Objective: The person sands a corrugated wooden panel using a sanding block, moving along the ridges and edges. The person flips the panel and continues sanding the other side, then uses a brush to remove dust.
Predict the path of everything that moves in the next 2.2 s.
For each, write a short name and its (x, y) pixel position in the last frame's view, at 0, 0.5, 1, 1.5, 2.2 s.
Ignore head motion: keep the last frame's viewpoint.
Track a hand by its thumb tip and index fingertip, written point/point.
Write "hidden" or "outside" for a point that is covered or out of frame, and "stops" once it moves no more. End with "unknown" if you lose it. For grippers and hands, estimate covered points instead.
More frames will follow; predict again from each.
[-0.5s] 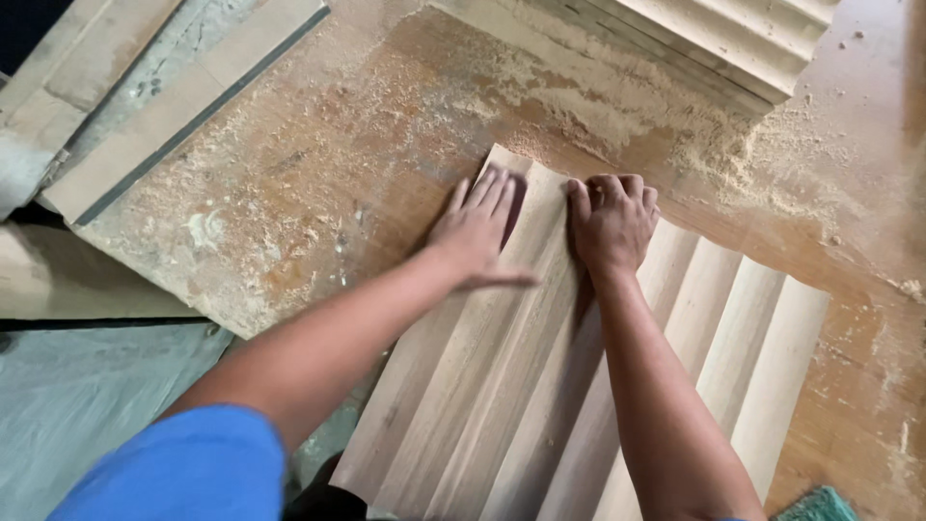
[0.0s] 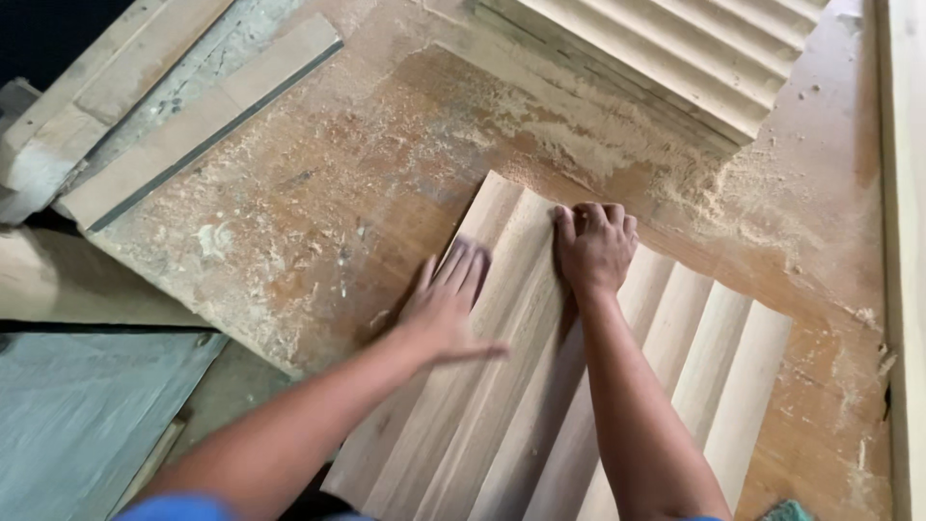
small dark sanding block: (477, 275) (466, 295) (468, 294) (483, 268) (488, 249)
left hand: (515, 365)/(482, 265) (501, 377)/(472, 270) (497, 378)/(473, 274) (514, 350)/(487, 251) (513, 351)/(487, 250)

